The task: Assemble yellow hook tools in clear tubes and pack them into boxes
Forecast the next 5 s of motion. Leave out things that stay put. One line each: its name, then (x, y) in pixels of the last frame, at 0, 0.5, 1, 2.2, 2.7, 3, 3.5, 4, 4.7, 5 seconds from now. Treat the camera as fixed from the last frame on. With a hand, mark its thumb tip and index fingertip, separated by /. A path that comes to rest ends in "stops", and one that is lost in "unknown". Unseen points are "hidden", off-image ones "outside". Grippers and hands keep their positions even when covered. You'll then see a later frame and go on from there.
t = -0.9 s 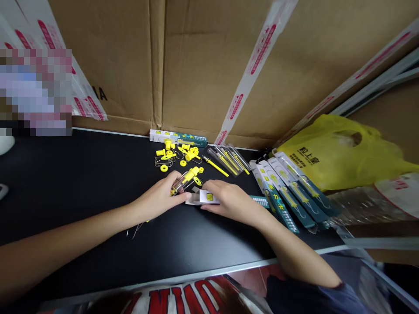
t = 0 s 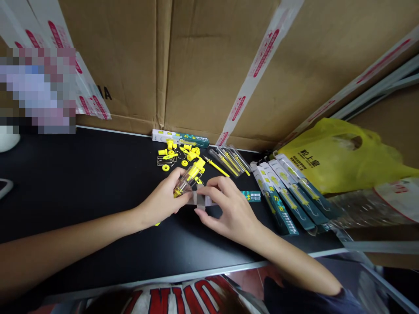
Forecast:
clear tube hook tool with yellow caps: (189, 179) (190, 179) (185, 169) (190, 200) (190, 203) (193, 202) (190, 197) (196, 193) (205, 182) (205, 182)
long white and teal box: (229, 198) (229, 198) (238, 197) (241, 196) (235, 196) (239, 195) (235, 200) (241, 200) (247, 197) (246, 197)
left hand: (194, 194)/(191, 183) (195, 193)/(190, 181) (190, 178)/(188, 176) (193, 206)/(188, 201) (196, 208)/(189, 200) (191, 205)/(192, 191) (195, 200)/(187, 196) (191, 193)/(193, 183) (187, 182)/(184, 185) (185, 177)/(179, 179)
right hand: (200, 207)/(197, 195) (199, 210)/(202, 192) (201, 199)/(206, 189) (198, 212)/(199, 197) (191, 212)/(190, 198) (199, 204)/(196, 195) (193, 209)/(194, 195) (201, 201)/(199, 192) (208, 192)/(208, 183) (207, 194)/(208, 183)

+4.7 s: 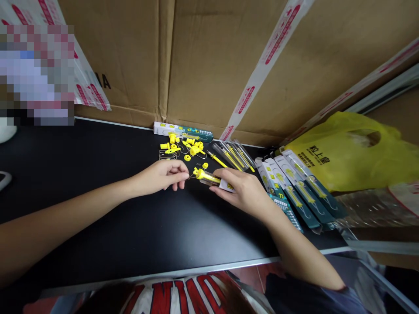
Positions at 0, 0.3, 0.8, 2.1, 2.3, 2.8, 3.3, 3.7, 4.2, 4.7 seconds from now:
clear tube hook tool with yellow caps: (209, 178) (209, 178) (209, 179) (204, 196) (201, 193) (200, 177) (204, 185) (197, 190) (196, 193) (198, 195)
long white and teal box: (253, 194) (253, 195) (249, 194) (239, 198) (238, 199) (235, 190) (236, 193) (234, 196) stops
left hand: (190, 177)/(187, 180) (188, 172)/(181, 174) (188, 173)/(177, 180) (201, 190)/(189, 201) (201, 195)/(191, 205) (188, 171)/(189, 177) (193, 179)/(184, 194) (189, 178)/(179, 193) (200, 198)/(189, 193) (200, 199)/(193, 195)
right hand: (212, 189)/(212, 179) (211, 190)/(212, 179) (210, 189)/(209, 176) (196, 203)/(195, 175) (196, 203)/(199, 180) (204, 189)/(209, 172) (204, 195)/(204, 178) (197, 200)/(198, 183) (195, 205)/(198, 189) (198, 203)/(203, 192)

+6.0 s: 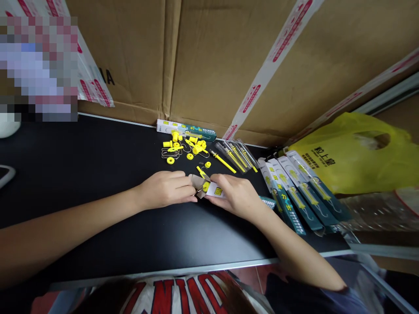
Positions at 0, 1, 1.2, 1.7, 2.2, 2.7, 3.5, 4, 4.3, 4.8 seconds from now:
left hand: (194, 197)/(189, 194) (196, 189)/(199, 192) (196, 191)/(199, 195) (197, 192)/(200, 198) (196, 198)/(198, 191) (199, 194)/(200, 194) (197, 194)/(200, 197) (195, 189)/(197, 192) (194, 189)/(196, 187) (193, 189)/(195, 188)
right hand: (205, 196)/(210, 185) (200, 200)/(203, 187) (201, 198)/(203, 186) (198, 201)/(201, 187) (203, 195)/(200, 181) (203, 197)/(201, 187) (199, 203)/(199, 184) (199, 198)/(205, 185) stops

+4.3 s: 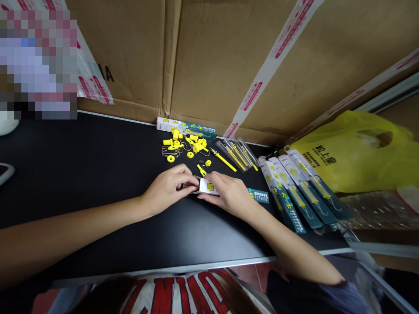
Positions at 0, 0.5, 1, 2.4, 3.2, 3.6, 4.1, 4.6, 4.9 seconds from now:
long white and teal box: (234, 192) (233, 192) (234, 193) (231, 197) (207, 183) (199, 164) (193, 164) (186, 150) (207, 143)
left hand: (195, 187)/(197, 186) (193, 188)/(195, 186) (196, 192)/(194, 179) (198, 203)/(192, 190) (175, 185)/(173, 181) (171, 149)/(178, 128) (180, 147)/(174, 123) (170, 135)/(153, 115) (169, 141)/(163, 128)
right hand: (199, 197)/(205, 184) (199, 196)/(204, 183) (199, 197)/(203, 186) (196, 203)/(199, 190) (228, 181)/(227, 175) (219, 193)/(214, 184) (205, 202)/(207, 197) (212, 177)/(211, 178) (245, 149)/(239, 158)

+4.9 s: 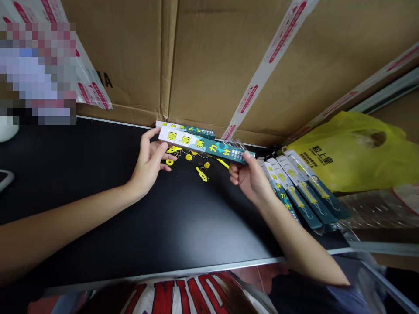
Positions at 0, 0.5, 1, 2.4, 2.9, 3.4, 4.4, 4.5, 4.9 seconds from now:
long white and teal box: (205, 146) (199, 120) (185, 124) (185, 127) (184, 130) (183, 134) stops
left hand: (167, 145)/(161, 132) (188, 182)/(191, 176) (188, 181)/(191, 177) (203, 160)/(199, 147) (214, 157)/(206, 144) (216, 156)/(204, 148) (175, 156)/(173, 141) (172, 150)/(169, 137) (166, 145)/(165, 138)
right hand: (242, 151)/(237, 160) (229, 119)/(223, 130) (213, 117)/(211, 126) (206, 138)/(208, 130) (208, 137)/(206, 130) (209, 140)/(204, 131) (207, 169)/(206, 161) (207, 178)/(207, 172) (209, 182)/(205, 180)

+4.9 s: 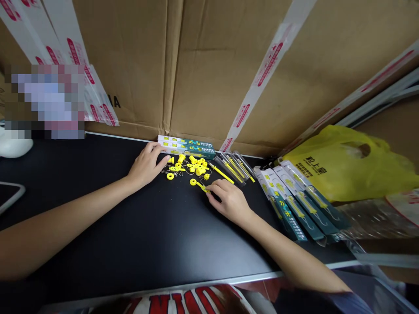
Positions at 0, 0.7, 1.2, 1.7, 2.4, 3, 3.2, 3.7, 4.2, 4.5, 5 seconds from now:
yellow rod with spring: (222, 174) (222, 174) (222, 174) (222, 172) (205, 195) (194, 186) (182, 175) (175, 178) (174, 178) (175, 178) (183, 184)
flat yellow piece with metal hook: (202, 187) (204, 187) (204, 189) (204, 188) (204, 188) (204, 188) (204, 188) (209, 181) hidden hidden hidden
round yellow cap: (193, 181) (193, 181) (193, 181) (193, 181) (193, 181) (193, 181) (193, 181) (193, 181) (203, 186) (205, 186) (207, 189)
left hand: (168, 157)/(167, 151) (176, 175)/(178, 175) (176, 175)/(177, 177) (176, 174)/(177, 175) (194, 202)/(195, 196) (189, 194)/(192, 192) (184, 179)/(186, 177) (186, 181)/(187, 181) (186, 183)/(187, 183) (186, 183)/(187, 183) (187, 190)/(189, 189)
right hand: (209, 192)/(206, 191) (211, 189)/(212, 186) (209, 192)/(211, 193) (225, 177)/(228, 178) (205, 202)/(208, 201) (216, 184)/(214, 181) (212, 182)/(210, 180) (205, 182)/(204, 179) (196, 188)/(198, 182) (203, 189)/(203, 184) (208, 193)/(204, 191)

